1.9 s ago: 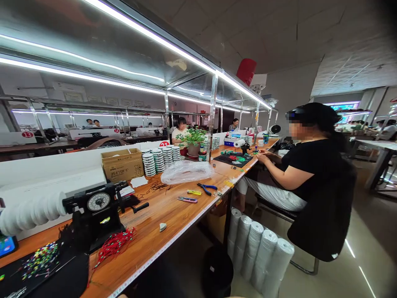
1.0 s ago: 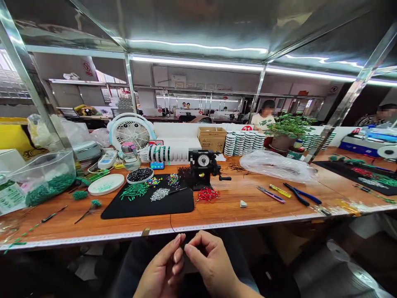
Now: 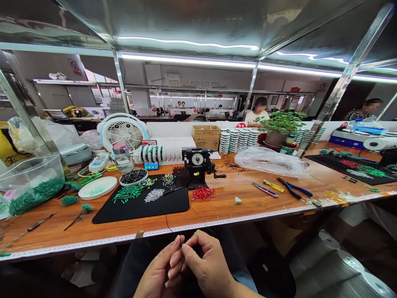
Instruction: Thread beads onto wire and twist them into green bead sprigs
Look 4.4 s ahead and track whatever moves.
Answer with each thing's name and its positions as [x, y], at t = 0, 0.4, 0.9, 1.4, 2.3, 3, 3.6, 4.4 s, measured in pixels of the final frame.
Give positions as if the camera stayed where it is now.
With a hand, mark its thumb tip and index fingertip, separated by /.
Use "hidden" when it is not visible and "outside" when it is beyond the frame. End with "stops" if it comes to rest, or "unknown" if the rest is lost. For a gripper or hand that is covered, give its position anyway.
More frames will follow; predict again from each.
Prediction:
thin black wire with green bead: [169, 228] [170, 228] [170, 229] [170, 230] [171, 230] [177, 232] [174, 237] [171, 245]
left hand: [181, 239]/[175, 263] [181, 238]/[178, 256] [183, 240]/[183, 252] [183, 240]/[179, 258] [184, 242]/[180, 266] [183, 252]/[180, 277] [179, 257]/[175, 285] [179, 268]/[176, 297]
right hand: [184, 244]/[188, 254] [184, 247]/[188, 256] [185, 248]/[189, 258] [184, 250]/[188, 260] [185, 243]/[189, 255] [184, 255]/[190, 265] [187, 269]/[188, 277] [180, 271]/[189, 280]

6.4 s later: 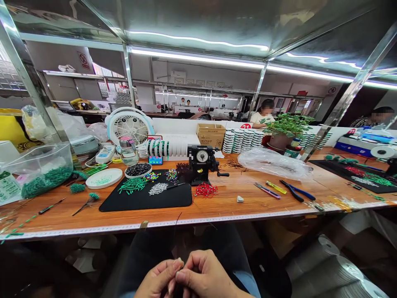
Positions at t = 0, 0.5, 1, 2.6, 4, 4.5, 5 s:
thin black wire with green bead: [177, 232] [177, 231] [198, 219] [221, 205] [200, 211] [200, 211] [202, 215]
right hand: [175, 276]/[185, 280] [176, 273]/[184, 277] [195, 247]/[201, 256] [215, 230]/[210, 230] [200, 230]/[201, 237] [195, 222]/[191, 231] [193, 221]/[189, 237]

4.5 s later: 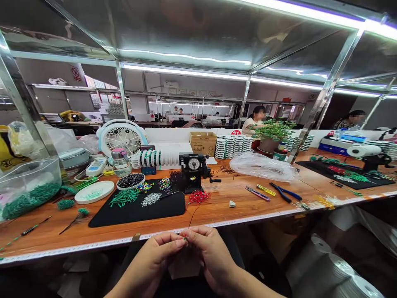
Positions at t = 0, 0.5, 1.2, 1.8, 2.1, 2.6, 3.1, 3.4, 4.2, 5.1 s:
thin black wire with green bead: [191, 219] [193, 222] [173, 221] [196, 213] [194, 200] [186, 212] [189, 213] [201, 213] [207, 214] [205, 214]
left hand: [185, 242]/[186, 252] [184, 240]/[189, 247] [170, 241]/[170, 237] [192, 222]/[190, 226] [188, 212]/[184, 215] [185, 216]/[184, 221] [188, 217]/[187, 221] [194, 222]/[197, 222] [198, 224]/[201, 226] [195, 224]/[199, 224]
right hand: [186, 230]/[183, 239] [184, 229]/[181, 246] [205, 229]/[202, 233] [187, 260]/[187, 274] [192, 210]/[192, 206] [190, 217]/[185, 227] [192, 217]/[186, 230] [206, 229]/[204, 237] [186, 240]/[186, 255] [190, 236]/[192, 258]

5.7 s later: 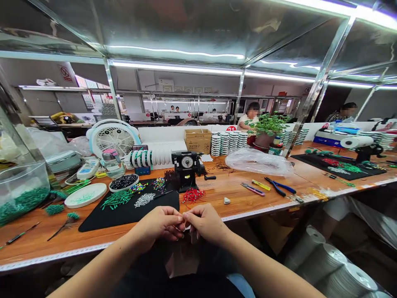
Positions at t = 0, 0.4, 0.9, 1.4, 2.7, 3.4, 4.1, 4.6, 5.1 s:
thin black wire with green bead: [185, 218] [178, 214] hidden hidden [172, 202] [171, 199] [165, 196] stops
left hand: [187, 218]/[183, 223] [178, 215]/[177, 222] [178, 211]/[178, 222] [176, 212]/[179, 217] [165, 206]/[165, 213] [161, 204]/[163, 211] [166, 208]/[167, 213] [163, 208]/[168, 210] [160, 195]/[162, 199]
right hand: [183, 214]/[184, 228] [181, 214]/[181, 225] [184, 213]/[177, 216] [177, 196]/[176, 199] [166, 218]/[168, 223] [161, 218]/[167, 221] [169, 196]/[171, 197] [168, 201]/[164, 206] [179, 205]/[180, 208]

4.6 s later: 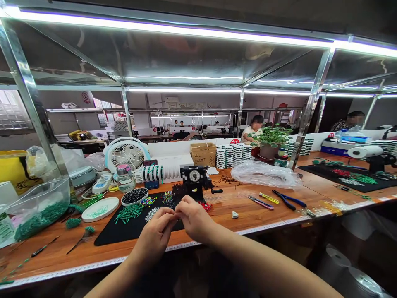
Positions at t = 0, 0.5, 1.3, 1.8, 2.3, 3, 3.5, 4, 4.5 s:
thin black wire with green bead: [178, 206] [179, 205] [183, 215] hidden hidden [180, 206] stops
left hand: [176, 220]/[180, 222] [173, 207]/[174, 211] [181, 220]/[180, 226] [177, 219]/[186, 217] [175, 219]/[183, 215] [186, 216]/[184, 221] [186, 217]/[186, 212] stops
right hand: [180, 213]/[176, 218] [190, 218]/[191, 220] [185, 226]/[182, 230] [183, 208]/[182, 211] [182, 214]/[183, 218] [187, 216]/[183, 222] [190, 214]/[186, 219] [190, 216]/[186, 220] [190, 216]/[189, 222]

